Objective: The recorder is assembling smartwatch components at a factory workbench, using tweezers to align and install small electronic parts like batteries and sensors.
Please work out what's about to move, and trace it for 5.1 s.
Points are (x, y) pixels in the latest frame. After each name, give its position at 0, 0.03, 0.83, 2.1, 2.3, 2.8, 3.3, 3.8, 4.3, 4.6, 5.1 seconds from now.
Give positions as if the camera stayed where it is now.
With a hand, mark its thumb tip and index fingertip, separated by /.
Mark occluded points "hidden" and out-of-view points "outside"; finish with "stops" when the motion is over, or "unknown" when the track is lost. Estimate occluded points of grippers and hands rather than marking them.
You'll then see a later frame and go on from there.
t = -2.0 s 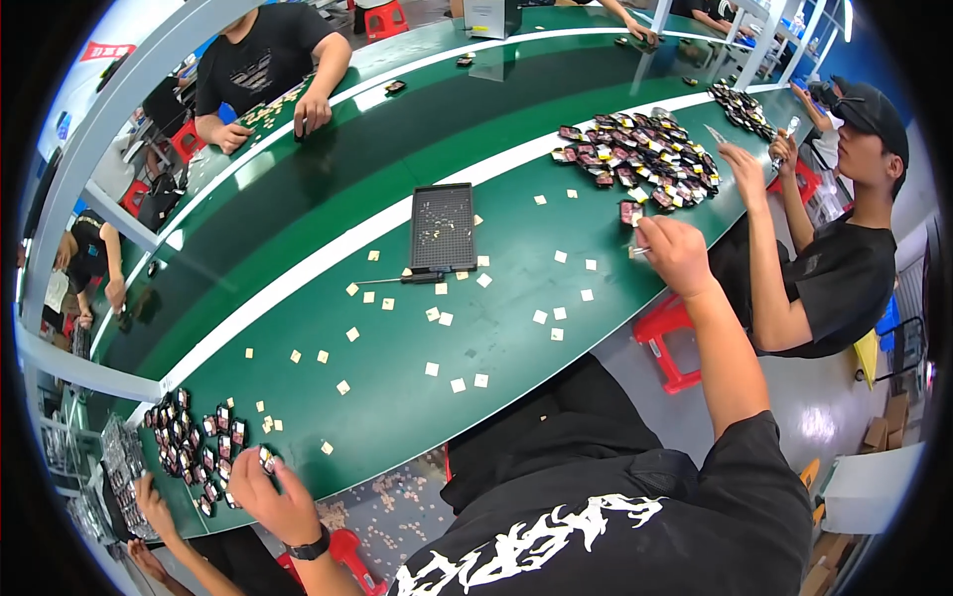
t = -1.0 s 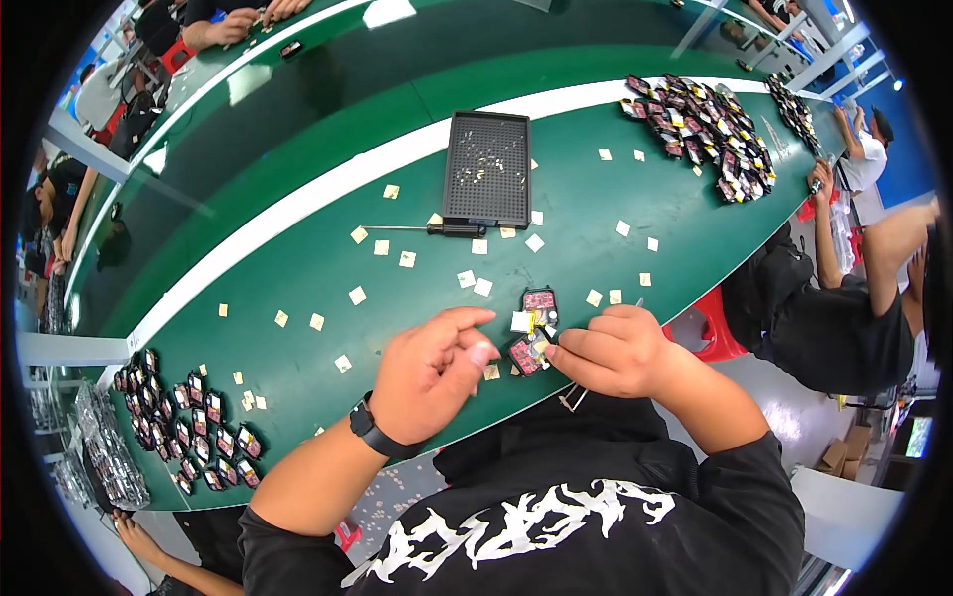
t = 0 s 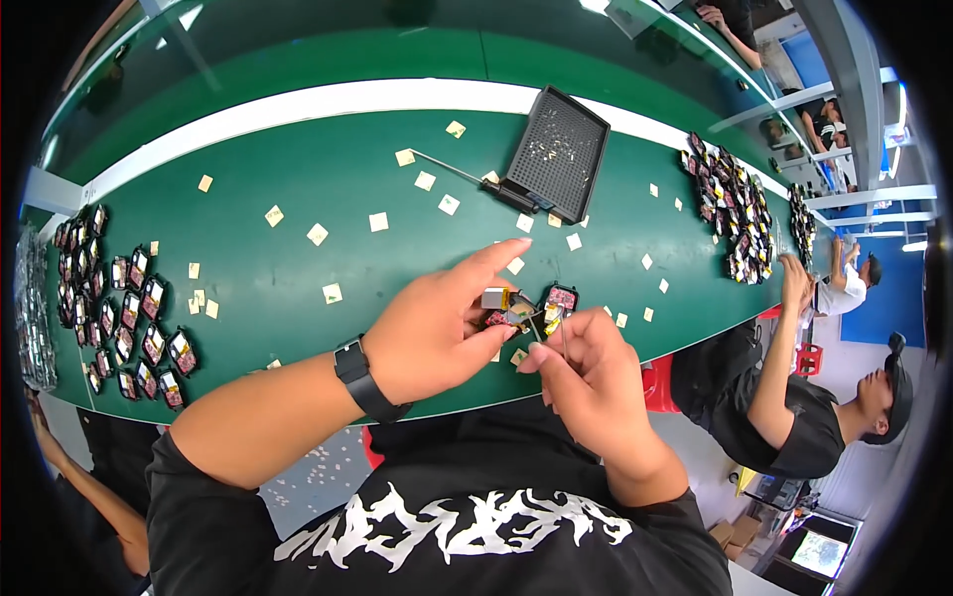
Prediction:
metal tweezers: (536, 334) (535, 334) (529, 343) (578, 330) (586, 328) (575, 326) (580, 320) (585, 315) (590, 309) (575, 302) (582, 325)
black smartwatch case with red board: (509, 311) (509, 312) (514, 304) (521, 298) (504, 300) (502, 293) (505, 293) (505, 293) (517, 300) (504, 299) (493, 284)
tan adhesive backing square: (518, 310) (518, 310) hidden (588, 282) (587, 308) (584, 305) (604, 298) (576, 316) (600, 275) (571, 270) (592, 295)
left hand: (505, 336)/(521, 250) (506, 334)/(521, 248) (506, 322)/(519, 283) (515, 318)/(530, 299) (503, 314)/(519, 298) (499, 304)/(515, 288) (505, 301)/(518, 280) (502, 307)/(519, 288) (504, 316)/(528, 289) (503, 313)/(521, 288) (498, 294)/(509, 270)
right hand: (542, 354)/(556, 345) (539, 351)/(554, 344) (550, 344)/(563, 329) (548, 313)/(558, 297) (539, 320)/(543, 307) (527, 310)/(528, 308) (540, 324)/(543, 315) (530, 314)/(536, 304) (531, 300)/(554, 290) (531, 307)/(543, 290) (543, 351)/(584, 281)

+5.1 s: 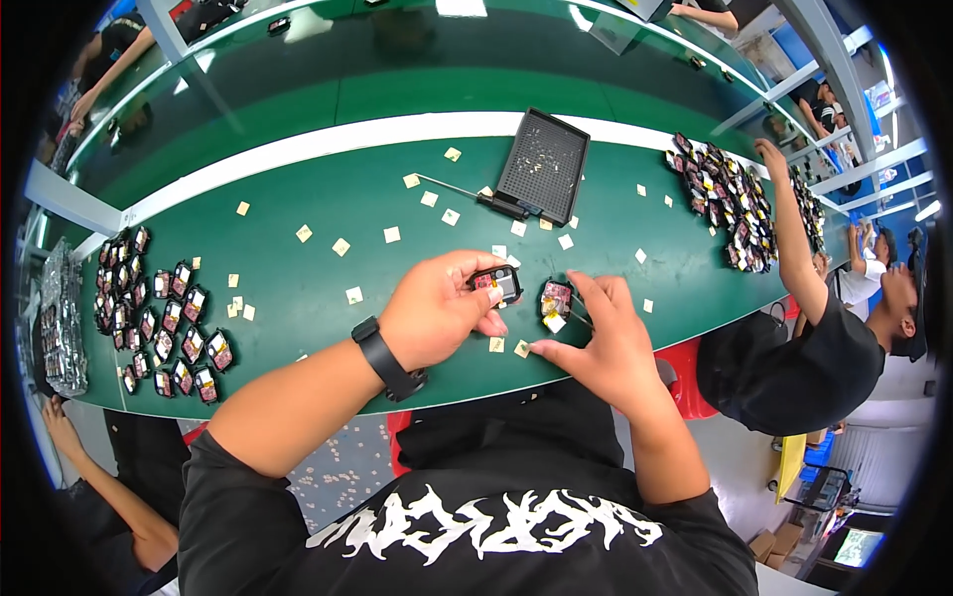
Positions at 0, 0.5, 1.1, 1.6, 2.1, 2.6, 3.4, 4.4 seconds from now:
metal tweezers: (581, 317) hidden hidden hidden (570, 365) hidden hidden (558, 363)
black smartwatch case with red board: (494, 285) (496, 291) (506, 296) (507, 300) (514, 312) (514, 316) (515, 310) (511, 298)
tan adhesive backing square: (583, 286) (604, 306) (612, 323) (598, 343) (554, 358) (537, 377) (525, 380) (522, 351)
left hand: (499, 292)/(509, 272) (497, 303)/(511, 273) (502, 310)/(521, 287) (478, 324)/(520, 279) (478, 333)/(530, 287) (480, 332)/(535, 292) (493, 328)/(539, 285) (506, 340)/(531, 273)
right hand: (546, 345)/(578, 276) (606, 314)/(610, 297) (607, 321)/(632, 335) (583, 354)/(603, 349) (544, 382)/(574, 369) (542, 392)/(537, 362) (553, 392)/(525, 366) (525, 363)/(522, 358)

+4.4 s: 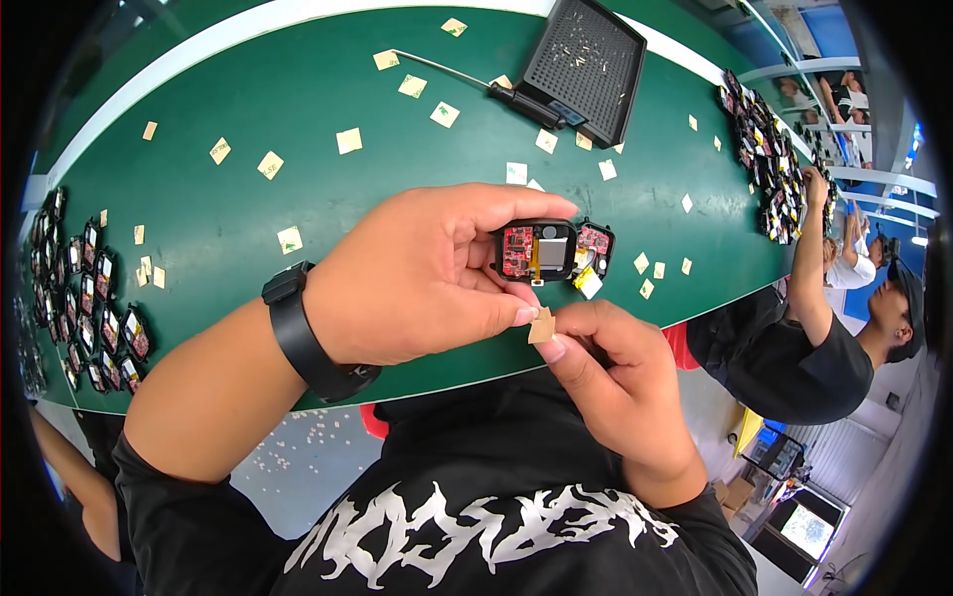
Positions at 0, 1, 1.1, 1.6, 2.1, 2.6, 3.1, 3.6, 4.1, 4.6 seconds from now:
metal tweezers: (593, 350) (582, 354) (579, 353) (610, 354) (643, 382) (654, 392) (640, 383) (590, 350) (555, 312) (544, 311)
black smartwatch case with red board: (536, 250) (536, 264) (539, 266) (538, 265) (533, 255) (527, 252) (532, 253) (541, 264) (543, 270) (541, 274)
left hand: (526, 317)/(566, 213) (523, 320)/(574, 232) (523, 321)/(577, 233) (523, 321)/(572, 235) (530, 294)/(565, 233) (523, 284)/(556, 225) (519, 277)/(561, 221) (512, 281)/(562, 228) (494, 292)/(562, 232) (486, 292)/(557, 234)
right hand: (546, 346)/(540, 335) (533, 346)/(533, 332) (535, 349)/(536, 333) (559, 343)/(559, 329) (676, 360)/(677, 355) (668, 348)/(662, 347) (681, 351)/(682, 354) (611, 355)/(617, 318) (592, 332)/(589, 291) (584, 330)/(580, 294)

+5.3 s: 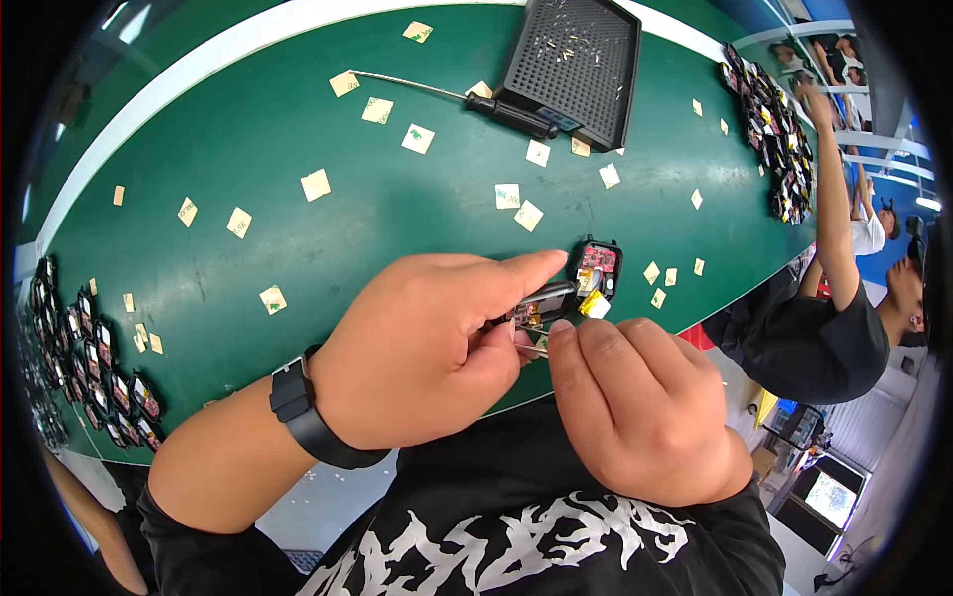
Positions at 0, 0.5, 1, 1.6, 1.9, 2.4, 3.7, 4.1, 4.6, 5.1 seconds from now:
metal tweezers: (536, 343) (570, 344) (577, 354) (559, 347) (573, 350) (552, 350) (619, 366) (583, 326) (558, 320) (633, 280)
black smartwatch case with red board: (542, 307) (530, 301) (535, 309) (535, 310) (537, 309) (537, 312) (525, 294) (508, 273) (515, 271) (520, 302)
left hand: (478, 330)/(550, 261) (502, 333)/(557, 256) (521, 328)/(550, 280) (516, 294)/(552, 265) (519, 295)/(556, 267) (514, 300)/(553, 266) (518, 316)/(552, 255) (509, 297)/(531, 258) (515, 287)/(531, 255) (428, 366)/(525, 246)
right hand: (582, 366)/(579, 337) (620, 368)/(613, 330) (610, 372)/(610, 336) (608, 351)/(602, 321) (618, 354)/(615, 329) (598, 360)/(592, 328) (640, 385)/(647, 369) (606, 367)/(600, 339) (576, 352)/(575, 337) (602, 335)/(616, 242)

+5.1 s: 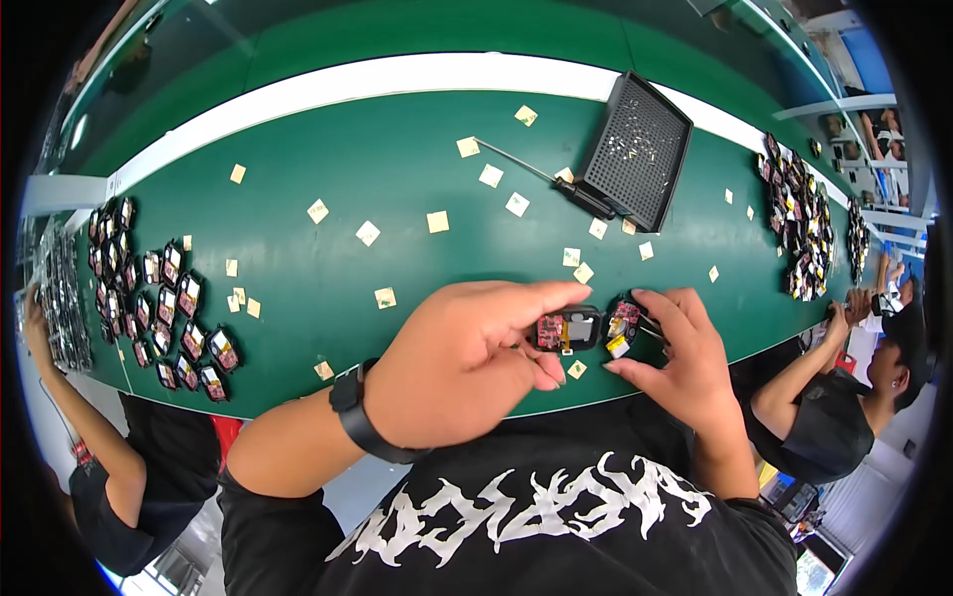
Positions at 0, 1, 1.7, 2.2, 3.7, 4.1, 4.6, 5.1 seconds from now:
metal tweezers: (651, 328) hidden (627, 351) (617, 373) (566, 344) (592, 363) (595, 365) (598, 357)
black smartwatch case with red board: (567, 329) (195, 316) (214, 315) stops
black smartwatch case with red board: (622, 320) (631, 338) (538, 354) (560, 374) (547, 347) (545, 355) (543, 348) (538, 344)
tan adhesive backing square: hidden hidden hidden hidden hidden (561, 364) (563, 343) (569, 319)
left hand: (500, 361)/(579, 292) (196, 319)/(180, 303) (529, 344)/(544, 311) (544, 376)/(541, 349) (524, 347)/(545, 308) (513, 356)/(540, 315) (517, 365)/(545, 321) (524, 346)/(536, 318)
right hand: (620, 367)/(642, 297) (608, 358)/(648, 314) (593, 397)/(620, 336) (578, 386)/(576, 374) (573, 367)/(580, 360) (562, 390)/(575, 357) (563, 373)/(570, 367) (557, 357)/(556, 351)

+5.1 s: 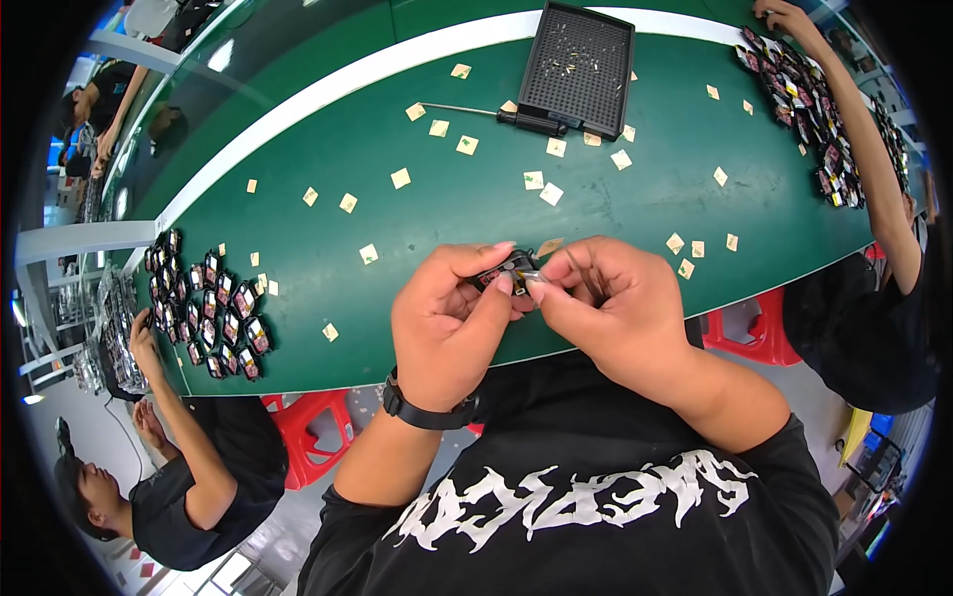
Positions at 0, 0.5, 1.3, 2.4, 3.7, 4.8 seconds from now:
metal tweezers: (593, 286) (562, 248) (678, 165) hidden (812, 189) (659, 234)
black smartwatch case with red board: (508, 273) (501, 260) (464, 265) (230, 343) (209, 356) (209, 356)
black smartwatch case with red board: hidden hidden hidden hidden (825, 187) (618, 224)
tan adhesive backing square: (549, 247) (525, 225) (681, 155) hidden hidden hidden
left hand: (504, 281)/(507, 249) (495, 277)/(494, 233) (481, 260)/(467, 231) (244, 330)/(230, 310) (606, 291)/(624, 273) (603, 238)/(627, 182)
right hand: (542, 290)/(545, 286) (524, 264)/(521, 262) (678, 194)/(681, 199) (800, 165)/(803, 150) (815, 198)/(821, 183) (669, 255)/(674, 245)

